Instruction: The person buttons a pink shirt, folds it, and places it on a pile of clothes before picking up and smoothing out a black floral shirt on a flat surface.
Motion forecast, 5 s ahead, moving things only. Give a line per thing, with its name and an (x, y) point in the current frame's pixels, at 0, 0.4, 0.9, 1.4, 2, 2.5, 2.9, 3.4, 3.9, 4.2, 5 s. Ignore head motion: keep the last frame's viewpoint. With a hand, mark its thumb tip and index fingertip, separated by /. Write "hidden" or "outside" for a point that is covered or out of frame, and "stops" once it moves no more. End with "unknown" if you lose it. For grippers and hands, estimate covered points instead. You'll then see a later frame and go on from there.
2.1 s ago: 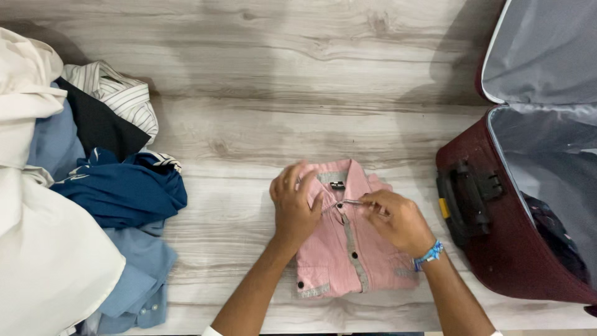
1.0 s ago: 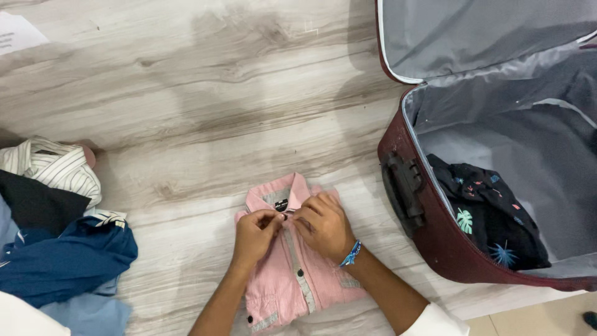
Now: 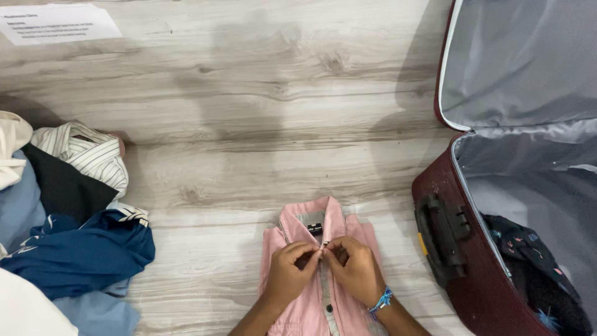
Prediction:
pink button-up shirt: (323, 275) (325, 271) (320, 268) (322, 277) (320, 268) (319, 259) (312, 254) (309, 251) (312, 254) (312, 255) (308, 252)
left hand: (319, 253)/(316, 247) (320, 255)/(316, 248) (311, 247)/(310, 242) (322, 256)/(319, 239) (313, 246)/(310, 230) (329, 270)/(328, 268) (318, 251)/(318, 249) (316, 254)/(316, 248) (319, 260)/(307, 257) (319, 261)/(307, 259) (337, 299)/(330, 266)
right hand: (326, 254)/(330, 250) (326, 254)/(324, 249) (322, 272)/(320, 237) (333, 252)/(332, 243) (339, 246)/(342, 239) (348, 232)/(347, 229) (322, 263)/(323, 252) (323, 258)/(326, 251) (327, 256)/(330, 254) (327, 259)/(324, 254) (341, 244)/(349, 247)

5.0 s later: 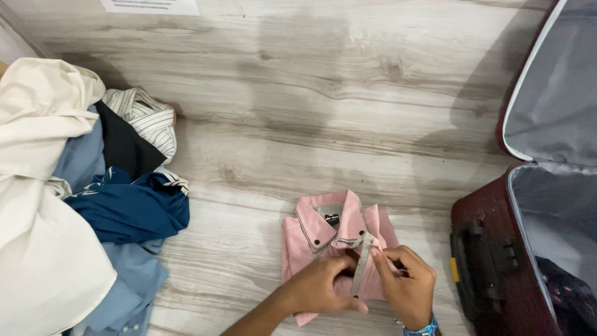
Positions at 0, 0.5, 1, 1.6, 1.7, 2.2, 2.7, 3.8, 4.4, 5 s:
pink button-up shirt: (340, 252) (340, 245) (333, 235) (333, 233) (335, 230) (343, 220) (353, 224) (352, 222) (353, 221) (347, 222)
left hand: (363, 304)/(360, 271) (343, 261)/(345, 257) (337, 249)/(340, 247) (339, 248)/(345, 246) (340, 251)/(336, 241) (352, 282)/(344, 254) (350, 261)/(348, 255) (349, 258)/(348, 255) (352, 262)/(348, 258) (341, 257)/(338, 253)
right hand: (375, 252)/(383, 256) (381, 246)/(392, 239) (344, 267)/(350, 260) (348, 274)/(354, 271) (352, 269)/(357, 267) (366, 259)/(369, 260) (357, 269)/(363, 266) (355, 265)/(359, 259) (357, 265)/(363, 264) (355, 264)/(373, 242)

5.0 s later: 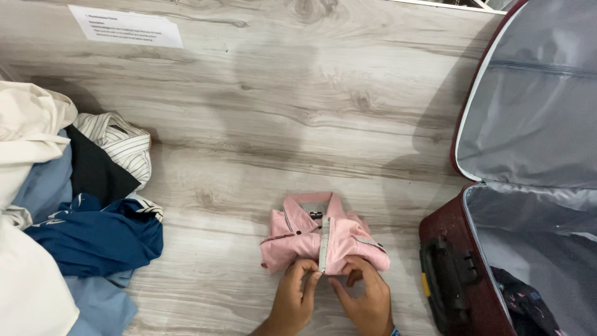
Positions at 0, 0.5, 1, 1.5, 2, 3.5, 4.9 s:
pink button-up shirt: (323, 239) (332, 251) (333, 257) (315, 283) (315, 272) (314, 262) (311, 271)
left hand: (318, 274)/(315, 270) (334, 290)/(333, 276) (322, 284)/(321, 277) (308, 266)/(305, 256) (322, 275)/(320, 264) (326, 286)/(325, 278) (344, 330)/(340, 275)
right hand: (332, 280)/(348, 257) (362, 278)/(370, 273) (338, 297)/(356, 292) (350, 274)/(362, 269) (330, 283)/(333, 271) (335, 285)/(337, 282) (366, 265)/(365, 263)

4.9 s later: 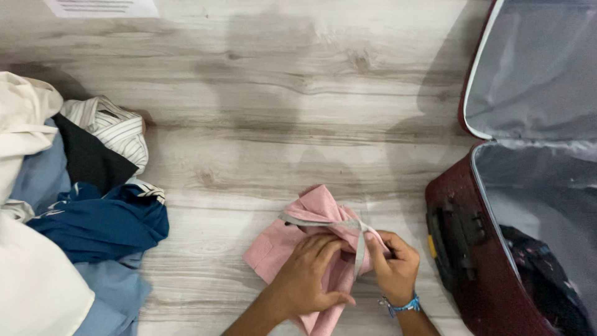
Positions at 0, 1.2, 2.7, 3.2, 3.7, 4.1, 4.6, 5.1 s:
pink button-up shirt: (315, 245) (315, 228) (310, 235) (307, 235) (305, 230) (304, 227) (358, 265) (370, 248)
left hand: (350, 300)/(344, 247) (318, 245)/(323, 233) (328, 249)/(323, 248) (331, 253)/(323, 254) (328, 264)/(326, 263) (333, 282)/(326, 253) (287, 255)/(304, 248) (218, 207)/(218, 201)
right hand: (370, 236)/(370, 234) (336, 249)/(340, 240) (329, 260)/(333, 250) (332, 256)/(335, 251) (333, 260)/(348, 241) (355, 247)/(361, 243) (492, 217)/(495, 219) (563, 198)/(564, 196)

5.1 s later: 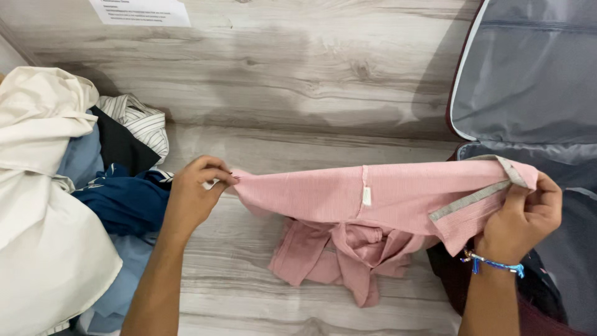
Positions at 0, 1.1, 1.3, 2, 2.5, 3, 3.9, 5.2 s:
pink button-up shirt: (364, 219) (416, 252) (422, 244) (340, 234) (333, 235) (338, 235) (345, 230) (350, 226)
left hand: (236, 184)/(236, 179) (318, 295)/(319, 246) (318, 272)/(318, 257) (251, 245)/(247, 235) (272, 261)/(256, 262) (249, 243)/(247, 238) (312, 243)/(314, 219) (327, 234)/(321, 228)
right hand: (523, 177)/(524, 176) (382, 224)/(385, 204) (390, 221)/(392, 199) (431, 265)/(432, 235) (338, 278)/(333, 257) (383, 247)/(383, 240) (346, 228)/(348, 225) (333, 239)/(331, 232)

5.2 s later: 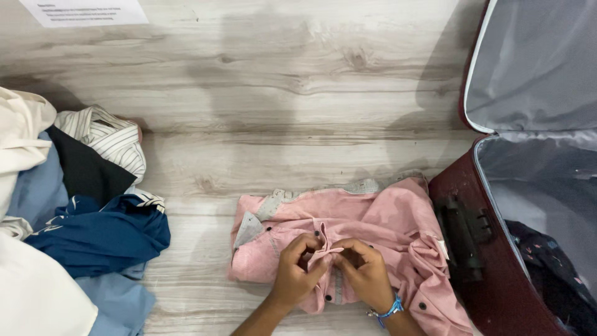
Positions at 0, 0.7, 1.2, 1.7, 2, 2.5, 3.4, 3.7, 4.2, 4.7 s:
pink button-up shirt: (354, 245) (351, 247) (350, 247) (351, 246) (349, 246) (349, 246) (348, 247) (349, 249) (352, 254) (352, 257)
left hand: (329, 258)/(322, 251) (328, 258)/(322, 251) (326, 260)/(320, 254) (325, 259)/(320, 254) (328, 264)/(325, 253) (324, 263)/(318, 259) (325, 270)/(317, 260) (324, 272)/(326, 264) (304, 260)/(304, 241) (304, 253)/(287, 224)
right hand: (336, 259)/(333, 252) (336, 260)/(334, 251) (335, 262)/(332, 253) (333, 264)/(336, 255) (335, 265)/(337, 257) (332, 266)/(335, 256) (334, 270)/(337, 258) (321, 287)/(325, 268) (357, 264)/(347, 244) (366, 331)/(366, 308)

